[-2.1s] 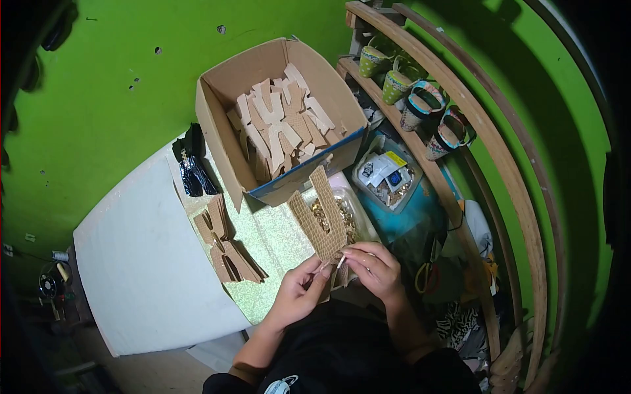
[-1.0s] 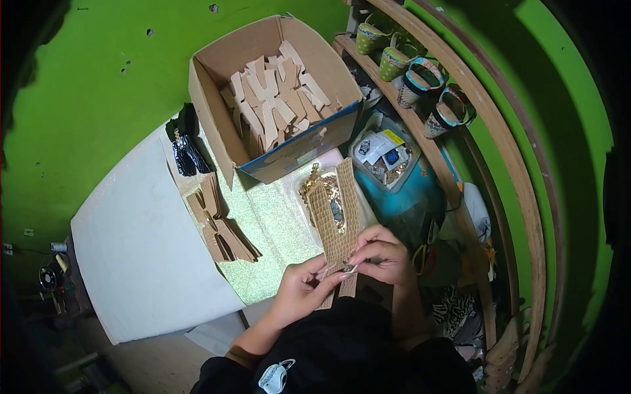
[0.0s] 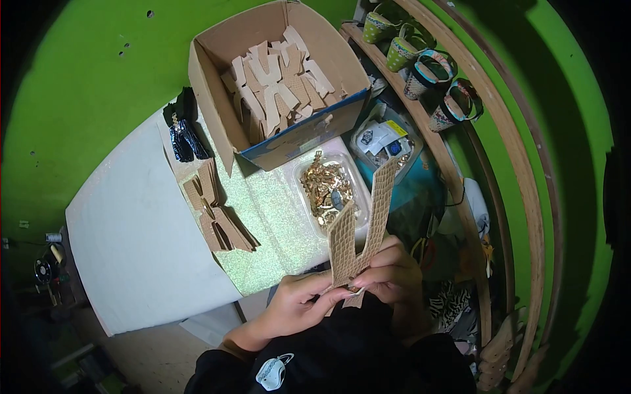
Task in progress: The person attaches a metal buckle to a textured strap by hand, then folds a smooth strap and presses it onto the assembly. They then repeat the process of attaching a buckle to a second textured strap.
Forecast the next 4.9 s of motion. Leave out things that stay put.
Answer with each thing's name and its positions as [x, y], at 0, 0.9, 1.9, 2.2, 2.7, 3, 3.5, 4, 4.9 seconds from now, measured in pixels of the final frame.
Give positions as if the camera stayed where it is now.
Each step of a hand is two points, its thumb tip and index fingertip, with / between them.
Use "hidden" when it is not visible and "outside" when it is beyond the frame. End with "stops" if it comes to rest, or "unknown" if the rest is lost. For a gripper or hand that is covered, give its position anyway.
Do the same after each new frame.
tan textured H-shaped strap: [350, 276] [348, 255] [354, 253] [364, 258] [354, 252] [354, 259] [341, 250] [345, 256] [354, 291]
gold metal buckle: [355, 291] [354, 263] [351, 266] [352, 265] [354, 264] [351, 264] [346, 262] [342, 273] hidden
left hand: [346, 294]/[353, 276] [342, 274]/[349, 254] [340, 269]/[339, 265] [340, 270]/[352, 253] [336, 264]/[344, 249] [332, 266]/[343, 253] [329, 262]/[331, 257] [333, 263]/[334, 259] [337, 295]/[343, 281]
right hand: [353, 287]/[354, 283] [353, 269]/[356, 254] [353, 262]/[361, 259] [352, 264]/[364, 264] [351, 261]/[365, 239] [345, 261]/[370, 227] [342, 271]/[368, 240] [340, 272]/[342, 263] [347, 291]/[352, 267]

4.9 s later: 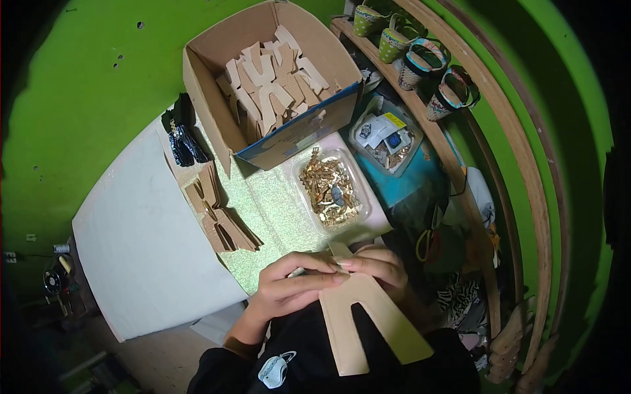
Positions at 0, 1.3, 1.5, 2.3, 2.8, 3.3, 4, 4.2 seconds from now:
tan textured H-shaped strap: [351, 286] [351, 304] [355, 309] [336, 240] [342, 230] [347, 233] [346, 242] [348, 244]
gold metal buckle: hidden hidden hidden [346, 255] [353, 251] [350, 254] [341, 263] [350, 267]
left hand: [334, 290]/[340, 277] [332, 312]/[340, 309] [332, 317]/[344, 316] [329, 252]/[323, 247] [329, 241]/[319, 241] [338, 250]/[333, 228] [342, 250]/[342, 243] [338, 250]/[337, 244]
right hand: [345, 286]/[348, 261] [346, 291]/[346, 286] [348, 293]/[352, 292] [340, 256]/[357, 249] [354, 256]/[365, 250] [354, 264]/[356, 258] [354, 273]/[349, 269] [356, 273]/[358, 267]

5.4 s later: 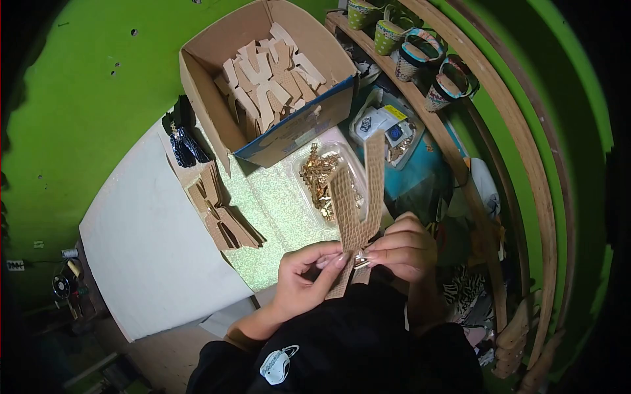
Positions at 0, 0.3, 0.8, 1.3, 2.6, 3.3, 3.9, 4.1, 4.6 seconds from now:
tan textured H-shaped strap: [356, 246] [350, 254] [348, 262] [350, 266] [348, 267] [353, 272] [348, 277] [343, 265] [337, 256]
gold metal buckle: [361, 260] [357, 265] [354, 275] [357, 276] hidden hidden [361, 272] [354, 266] [341, 270]
left hand: [342, 261]/[345, 249] [329, 256]/[341, 251] [339, 267]/[347, 261] [344, 269]/[350, 263] [340, 272]/[335, 268] [349, 275]/[345, 267] [349, 280]/[343, 272] [339, 281]/[336, 264] [328, 263]/[329, 258]
right hand: [365, 261]/[373, 256] [363, 269]/[371, 262] [358, 277]/[366, 267] [355, 277]/[366, 268] [359, 257]/[356, 254] [360, 260]/[362, 252] [358, 272]/[363, 261] [357, 264]/[362, 254] [338, 276]/[347, 264]

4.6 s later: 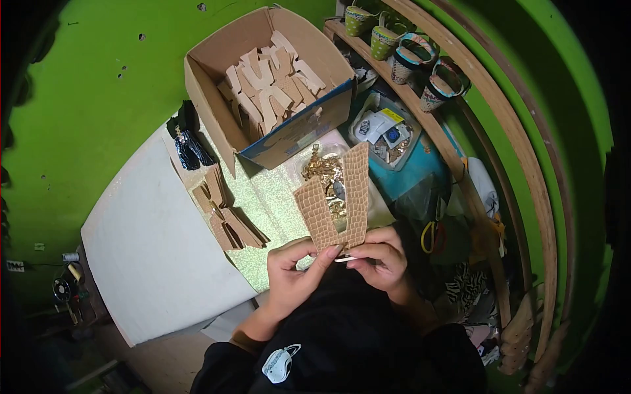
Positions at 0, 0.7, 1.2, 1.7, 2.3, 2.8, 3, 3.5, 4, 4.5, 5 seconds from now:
tan textured H-shaped strap: [341, 243] [342, 250] [349, 254] [348, 256] [354, 259] [356, 256] [356, 254] [342, 234] [351, 224] [332, 215] [330, 216]
gold metal buckle: [345, 257] [347, 272] [354, 275] [355, 276] [360, 276] [363, 273] [363, 272] [348, 244] [346, 228] [344, 214] [344, 214]
left hand: [333, 251]/[334, 246] [334, 257]/[336, 250] [341, 262]/[343, 254] [341, 266]/[339, 256] [356, 284]/[350, 260] [362, 288]/[358, 260] [363, 286]/[358, 261] [347, 258]/[336, 235] [343, 242]/[336, 219] [319, 229]/[328, 226] [315, 224]/[331, 226]
right hand: [343, 264]/[351, 250] [343, 270]/[345, 268] [348, 279]/[355, 273] [349, 280]/[363, 272] [355, 279]/[365, 272] [360, 277]/[369, 269] [359, 276]/[370, 269] [365, 253]/[362, 242] [353, 237]/[355, 217] [351, 221]/[351, 208] [350, 218]/[349, 208]

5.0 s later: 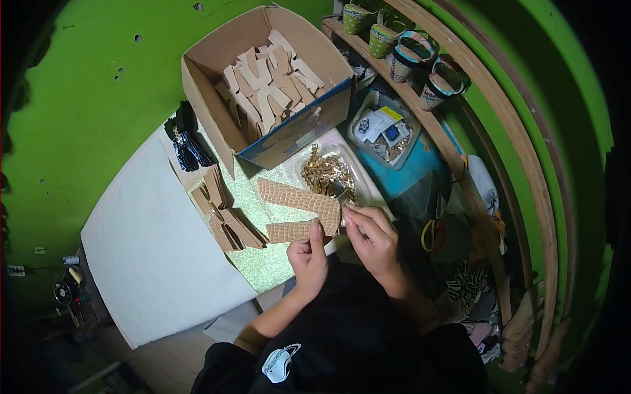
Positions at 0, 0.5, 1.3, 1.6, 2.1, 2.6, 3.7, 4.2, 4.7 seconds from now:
tan textured H-shaped strap: [330, 217] [328, 218] [358, 243] [372, 248] [371, 257] [363, 247] [363, 240] stops
gold metal buckle: [344, 215] [344, 219] [376, 256] [392, 265] [388, 265] [377, 255] [379, 245] [379, 248] [378, 243]
left hand: [315, 226]/[331, 227] [307, 229]/[327, 235] [329, 251]/[347, 245] [344, 258]/[361, 250] [344, 271]/[358, 256] [336, 259]/[352, 252] [336, 243]/[354, 245] [343, 244]/[358, 248] [337, 245]/[347, 237]
right hand: [351, 218]/[349, 209] [349, 229]/[355, 212] [372, 264]/[385, 260] [384, 270]/[401, 267] [380, 270]/[395, 273] [371, 264]/[384, 263] [378, 255]/[387, 253] [371, 265]/[382, 255] [376, 254]/[383, 240]

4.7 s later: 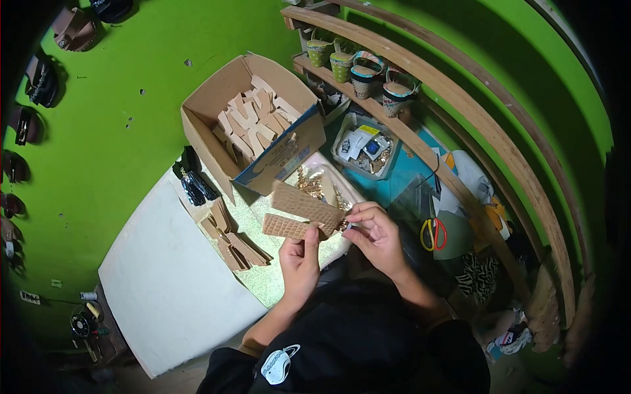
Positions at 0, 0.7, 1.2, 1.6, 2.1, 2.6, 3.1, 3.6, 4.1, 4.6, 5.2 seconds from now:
tan textured H-shaped strap: [330, 221] [325, 206] [324, 199] [327, 206] [333, 215] [331, 220] [332, 223] [341, 256] [350, 267] [354, 264] [343, 243]
gold metal buckle: [345, 225] [340, 211] [337, 210] [338, 219] [339, 230] [336, 233] [338, 235] hidden hidden hidden hidden
left hand: [310, 230]/[319, 225] [307, 211]/[318, 212] [314, 212]/[316, 204] [316, 218]/[317, 214] [324, 220]/[321, 210] [319, 223]/[318, 212] [322, 228]/[321, 217] [335, 267]/[333, 255] [339, 297]/[345, 295] [340, 294]/[353, 288] [329, 259]/[325, 239]
right hand: [346, 235]/[349, 222] [343, 219]/[346, 208] [340, 222]/[339, 202] [338, 230]/[345, 199] [337, 239]/[327, 219] [335, 240]/[329, 222] [337, 240]/[331, 225] [338, 258]/[342, 241] [352, 266]/[353, 257] [359, 265]/[362, 260] [338, 243]/[344, 236]

